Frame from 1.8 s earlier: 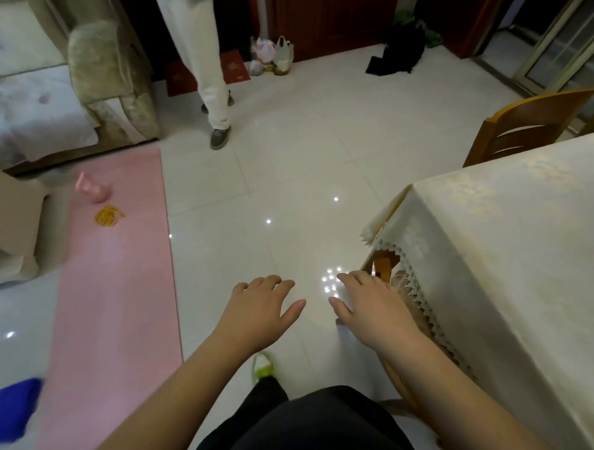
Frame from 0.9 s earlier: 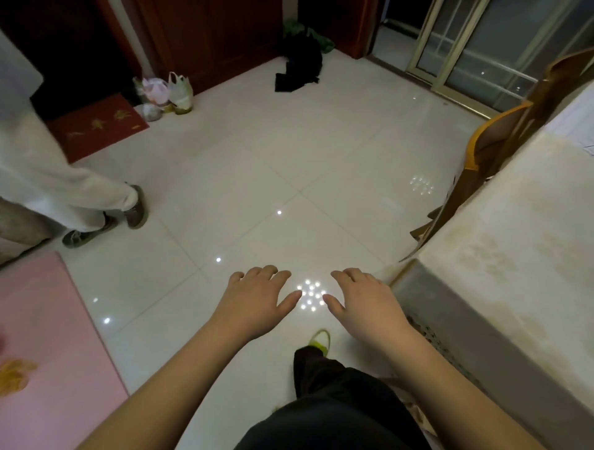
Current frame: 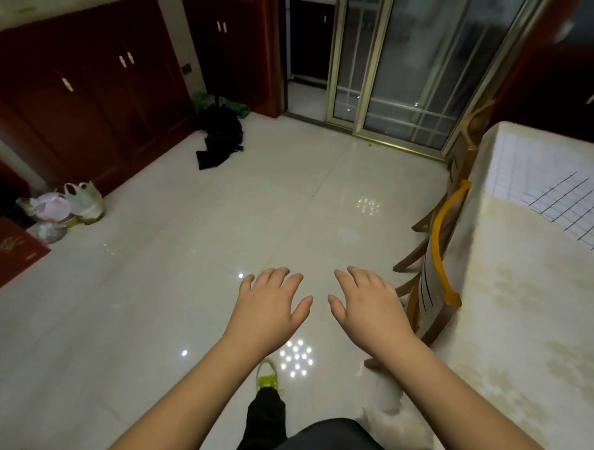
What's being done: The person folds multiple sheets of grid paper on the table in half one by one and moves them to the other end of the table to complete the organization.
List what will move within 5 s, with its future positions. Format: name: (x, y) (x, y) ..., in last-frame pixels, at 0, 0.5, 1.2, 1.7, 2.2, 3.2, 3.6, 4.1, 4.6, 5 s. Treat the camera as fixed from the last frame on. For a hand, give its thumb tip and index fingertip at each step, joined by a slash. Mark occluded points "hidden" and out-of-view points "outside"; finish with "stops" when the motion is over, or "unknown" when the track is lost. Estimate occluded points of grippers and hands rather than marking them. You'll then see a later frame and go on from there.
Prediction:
left hand: (309, 296)/(300, 272) (297, 173)/(302, 170) (380, 106)/(379, 110) (411, 80)/(413, 73) (422, 52)/(426, 50) (504, 39)/(509, 45) (525, 40)/(528, 47) (576, 52)/(587, 63) outside outside
right hand: (329, 290)/(337, 262) (319, 181)/(331, 169) (391, 112)/(399, 119) (421, 85)/(430, 81) (430, 58)/(438, 56) (506, 50)/(517, 51) (532, 48)/(544, 51) (573, 68)/(586, 74) outside outside

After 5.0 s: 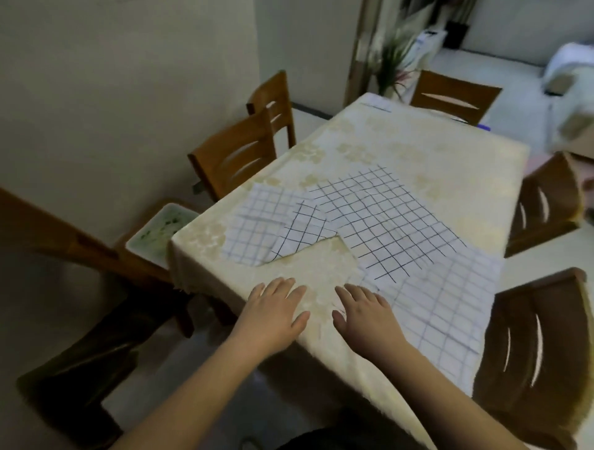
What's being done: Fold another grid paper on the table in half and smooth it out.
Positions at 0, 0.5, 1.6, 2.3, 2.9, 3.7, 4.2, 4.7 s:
white paper with black grid lines: (382, 223) (382, 223) (375, 220) (341, 248) (339, 256) (353, 268) (358, 278) (361, 275)
left hand: (309, 308)/(305, 280) (325, 263)/(329, 248) (335, 259)/(342, 246) (286, 260)/(294, 254) (295, 251)/(297, 243) (329, 260)/(328, 248) (322, 261)/(331, 251) (327, 252)/(327, 249)
right hand: (332, 306)/(334, 281) (348, 283)/(357, 263) (344, 277)/(350, 283) (293, 290)/(300, 279) (375, 258)/(383, 249) (383, 269)/(391, 255) (393, 290)/(394, 285) (401, 290)/(405, 288)

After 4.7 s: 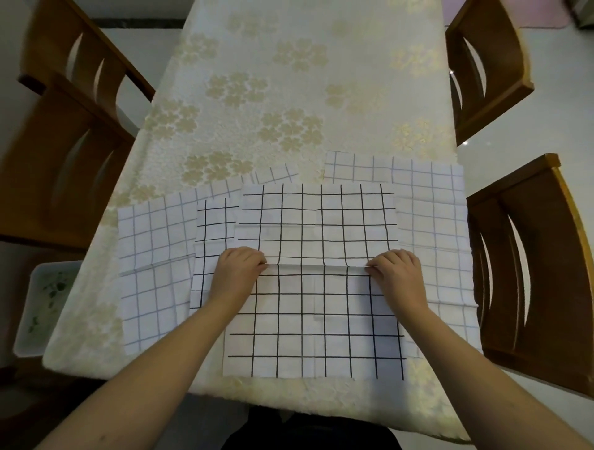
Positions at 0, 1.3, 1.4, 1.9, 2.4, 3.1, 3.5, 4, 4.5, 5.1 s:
white paper with black grid lines: (316, 271) (278, 263) (282, 275) (282, 286) (285, 281) (290, 282) (287, 279) (287, 284) (290, 284) (321, 280)
left hand: (264, 267)/(261, 266) (189, 281)/(195, 281) (194, 294)/(203, 294) (206, 315)/(212, 307) (266, 295)/(271, 274) (247, 284)/(245, 258) (207, 265)/(196, 269) (209, 263)/(207, 265) (230, 256)/(219, 224) (327, 275)/(317, 228)
right hand: (369, 270)/(373, 268) (379, 323)/(361, 301) (374, 338)/(357, 316) (336, 347)/(330, 326) (289, 296)/(290, 271) (324, 292)/(337, 261) (310, 288)/(316, 260) (289, 307)/(290, 280) (291, 299)/(290, 276) (336, 275)/(324, 268)

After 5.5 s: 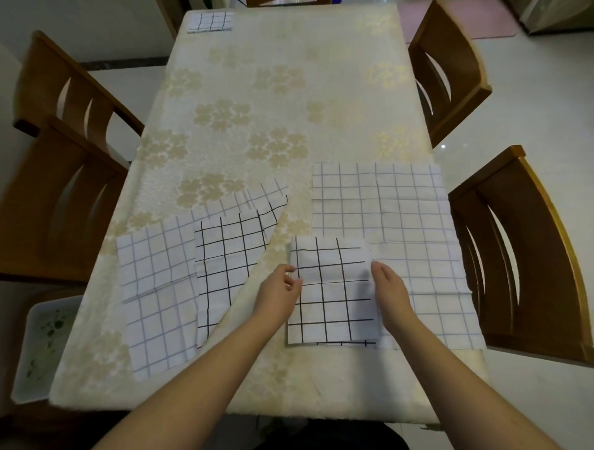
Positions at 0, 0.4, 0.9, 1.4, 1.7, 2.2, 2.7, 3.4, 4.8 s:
left hand: (300, 275)/(293, 265) (296, 279)/(284, 277) (295, 278)/(286, 272) (292, 280)/(284, 277) (298, 270)/(287, 264) (306, 249)/(297, 245) (296, 240)/(297, 250) (292, 279)/(286, 276) (287, 278)/(292, 282)
right hand: (375, 261)/(366, 265) (373, 278)/(373, 269) (377, 283)/(377, 272) (313, 309)/(319, 279) (315, 314)/(321, 284) (317, 320)/(323, 291) (322, 312)/(330, 284) (359, 299)/(372, 275) (352, 252)/(348, 247)

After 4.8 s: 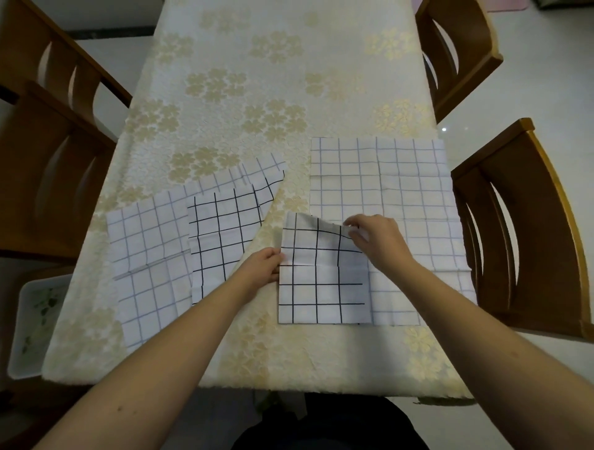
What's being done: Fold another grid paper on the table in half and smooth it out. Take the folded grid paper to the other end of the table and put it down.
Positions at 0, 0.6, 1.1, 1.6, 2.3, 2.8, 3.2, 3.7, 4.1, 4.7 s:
white paper with black grid lines: (324, 271) (322, 296) (319, 299) (321, 297) (324, 282) (324, 278) (315, 285) (261, 386) outside outside
left hand: (283, 255)/(289, 259) (293, 265)/(290, 261) (289, 275)/(289, 264) (291, 264)/(292, 264) (291, 273)/(290, 261) (284, 280)/(287, 285) (268, 294)/(260, 281) (190, 355)/(207, 362) (246, 420)/(260, 428) outside
right hand: (351, 228)/(346, 223) (344, 348)/(337, 331) (318, 271)/(318, 252) (315, 267)/(318, 264) (349, 262)/(349, 261) (351, 275)/(348, 273) (349, 283)/(347, 278) (314, 386)/(317, 365) outside outside

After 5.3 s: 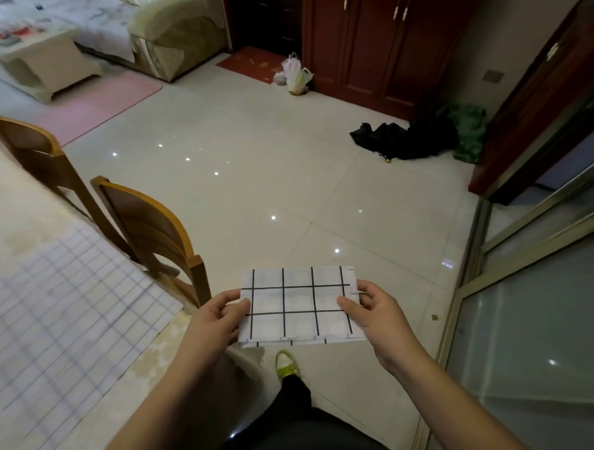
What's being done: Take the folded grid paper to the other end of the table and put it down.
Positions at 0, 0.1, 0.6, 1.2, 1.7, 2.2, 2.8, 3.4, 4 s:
white paper with black grid lines: (300, 304) (302, 283) (304, 191) (290, 120) (226, 103) (171, 87) (144, 57) (106, 53) (37, 50)
left hand: (248, 301)/(252, 296) (255, 276)/(258, 271) (265, 191)/(263, 182) (262, 123)/(255, 116) (204, 113)/(194, 110) (146, 92)/(137, 90) (125, 63)/(117, 65) (88, 60)/(80, 60) (19, 59)/(11, 62)
right hand: (337, 298)/(342, 282) (337, 276)/(340, 264) (333, 186)/(333, 177) (312, 114)/(310, 107) (243, 90)/(239, 85) (190, 78)/(187, 76) (157, 48)/(153, 46) (117, 43)/(113, 43) (49, 40)/(43, 38)

